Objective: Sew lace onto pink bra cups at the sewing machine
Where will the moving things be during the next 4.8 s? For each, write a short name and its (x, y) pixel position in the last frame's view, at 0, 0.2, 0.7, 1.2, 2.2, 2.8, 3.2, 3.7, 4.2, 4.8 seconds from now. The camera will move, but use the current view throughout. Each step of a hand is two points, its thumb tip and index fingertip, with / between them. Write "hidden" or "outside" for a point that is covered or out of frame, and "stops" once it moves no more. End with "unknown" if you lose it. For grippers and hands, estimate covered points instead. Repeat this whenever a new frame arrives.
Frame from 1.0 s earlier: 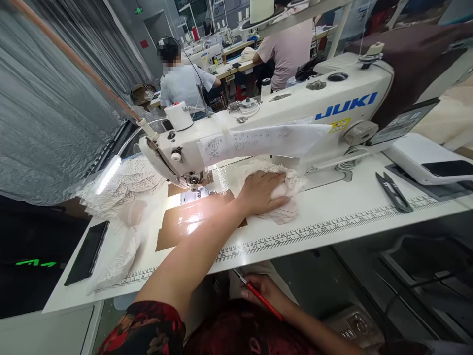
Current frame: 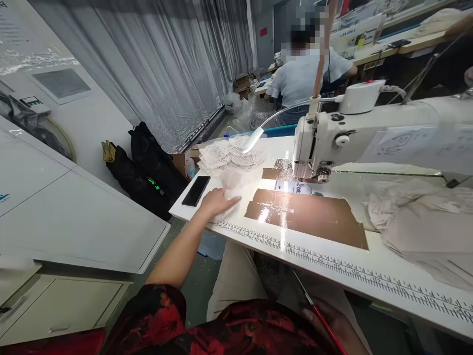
red-handled scissors: (316, 310) (312, 311) (312, 317) (281, 294) (254, 285) (252, 283) (256, 283) (265, 278) (262, 299) (276, 289)
pink bra cup with lace: (225, 209) (222, 214) (210, 210) (219, 262) (208, 272) (204, 271) (204, 271) (222, 278) (212, 291) (239, 296)
pink bra cup with lace: (231, 180) (231, 180) (230, 187) (241, 225) (239, 236) (237, 235) (239, 236) (244, 239) (245, 274) hidden
left hand: (237, 197)/(226, 194) (239, 211)/(229, 203) (224, 208)/(223, 208) (236, 245)/(237, 250) (225, 259)/(231, 261) (222, 259)/(229, 261) (221, 255)/(227, 257) (236, 259)/(243, 261) (223, 291)/(232, 293) (255, 291)/(263, 299)
right hand: (302, 314)/(297, 306) (297, 316)/(293, 307) (292, 316)/(288, 306) (266, 298)/(260, 279) (243, 290)/(239, 267) (241, 286)/(241, 274) (249, 286)/(248, 275) (248, 277)/(251, 261) (251, 297)/(241, 282) (262, 281)/(258, 266)

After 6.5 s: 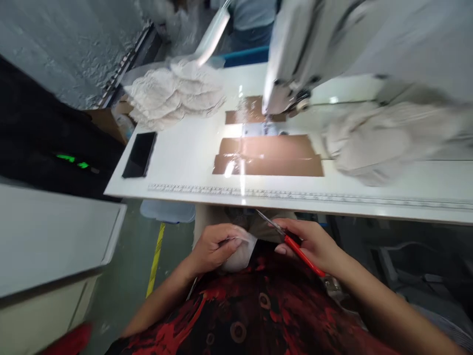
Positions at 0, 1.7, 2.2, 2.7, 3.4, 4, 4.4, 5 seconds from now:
red-handled scissors: (290, 242) hidden hidden hidden hidden (457, 176) stops
black thread snips: hidden hidden hidden (302, 161) (308, 150) stops
pink bra cup with lace: (239, 252) (190, 143) (193, 146) (185, 142) (164, 142) (292, 191) (241, 188) (273, 193)
left hand: (239, 243)/(247, 241) (204, 141)/(207, 133) (200, 155)/(201, 138) (181, 123)/(185, 130) (162, 126)/(168, 137) (235, 164)/(237, 168) (239, 206)/(247, 158) (251, 213)/(257, 159)

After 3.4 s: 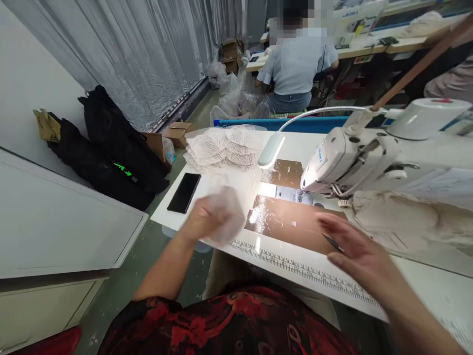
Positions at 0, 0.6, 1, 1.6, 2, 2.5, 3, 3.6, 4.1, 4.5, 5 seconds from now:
pink bra cup with lace: (224, 215) (334, 295) (282, 273) (314, 290) (301, 271) (292, 265) (290, 240) (286, 263) (286, 264) (293, 265) (284, 243)
left hand: (228, 207)/(225, 207) (276, 241)/(276, 242) (278, 290)/(291, 245) (293, 310)/(298, 243) (284, 269)/(283, 266) (278, 233)/(277, 251) (297, 267)/(292, 256) (288, 269)/(287, 254) (291, 259)/(287, 255) (297, 256)/(289, 255) (282, 220)/(274, 225)
right hand: (324, 248)/(317, 217) (349, 294)/(331, 272) unknown

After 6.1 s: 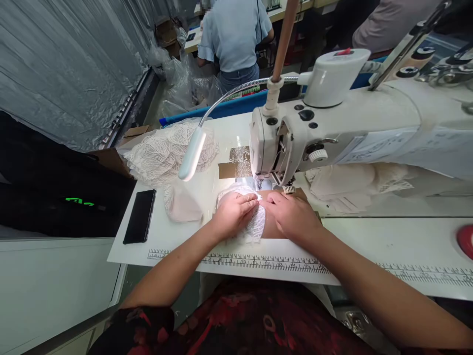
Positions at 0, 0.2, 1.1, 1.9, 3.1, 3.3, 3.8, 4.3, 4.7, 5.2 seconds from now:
pink bra cup with lace: (242, 212) (240, 205) (239, 193) (225, 207) (192, 199) stops
pink bra cup with lace: (183, 204) (183, 204) (183, 204) (183, 204) (311, 229) (260, 251) (277, 261) (258, 255) (241, 244) (253, 271)
left hand: (257, 209)/(263, 203) (255, 202)/(261, 195) (253, 193)/(259, 187) (220, 227)/(218, 201) (227, 246)/(223, 204) (238, 270)/(250, 243) (248, 289)/(242, 226) (226, 260)/(228, 254) (192, 262)/(215, 222) (250, 294)/(252, 254)
right hand: (274, 207)/(264, 207) (275, 204)/(262, 199) (278, 203)/(260, 193) (284, 198)/(276, 192) (286, 267)/(280, 258) (268, 279)/(265, 278) (256, 276)/(254, 269) (279, 236)/(266, 246) (255, 269)/(268, 275) (252, 284)/(259, 289)

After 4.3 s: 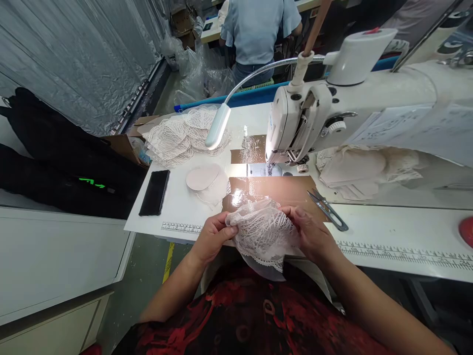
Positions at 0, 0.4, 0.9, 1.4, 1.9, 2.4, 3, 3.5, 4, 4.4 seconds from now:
pink bra cup with lace: (263, 237) (247, 225) (258, 248) (264, 238) (265, 240) (216, 173) (250, 191) (249, 182) (249, 180) (251, 192)
left hand: (239, 228)/(239, 225) (215, 217)/(232, 192) (262, 252)/(263, 224) (261, 238)/(259, 228) (266, 225)/(264, 229) (231, 167)/(226, 178) (270, 188)/(270, 190) (265, 181)/(272, 175) (261, 178)/(266, 169) (255, 197)/(265, 196)
right hand: (290, 207)/(276, 220) (266, 233)/(277, 241) (264, 243)/(269, 249) (268, 221)/(273, 231) (271, 217)/(278, 229) (302, 194)/(298, 195) (281, 193)/(272, 192) (282, 186)/(270, 180) (285, 188)/(271, 182) (278, 193)/(269, 190)

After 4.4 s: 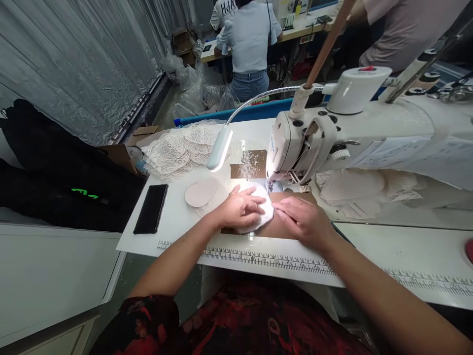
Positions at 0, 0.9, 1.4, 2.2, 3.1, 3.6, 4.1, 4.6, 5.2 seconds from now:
pink bra cup with lace: (251, 207) (257, 216) (260, 218) (257, 204) (253, 205) (250, 203) (250, 204) stops
left hand: (257, 215)/(266, 214) (255, 208)/(258, 191) (267, 208)/(272, 199) (261, 204)/(268, 200) (263, 210)/(260, 212) (261, 216)/(271, 213) (260, 216)/(273, 213) (261, 211)/(270, 201) (259, 211)/(269, 201)
right hand: (280, 212)/(270, 208) (281, 211)/(285, 220) (278, 209)/(273, 199) (284, 203)/(277, 200) (284, 218)/(274, 220) (286, 219)/(277, 220) stops

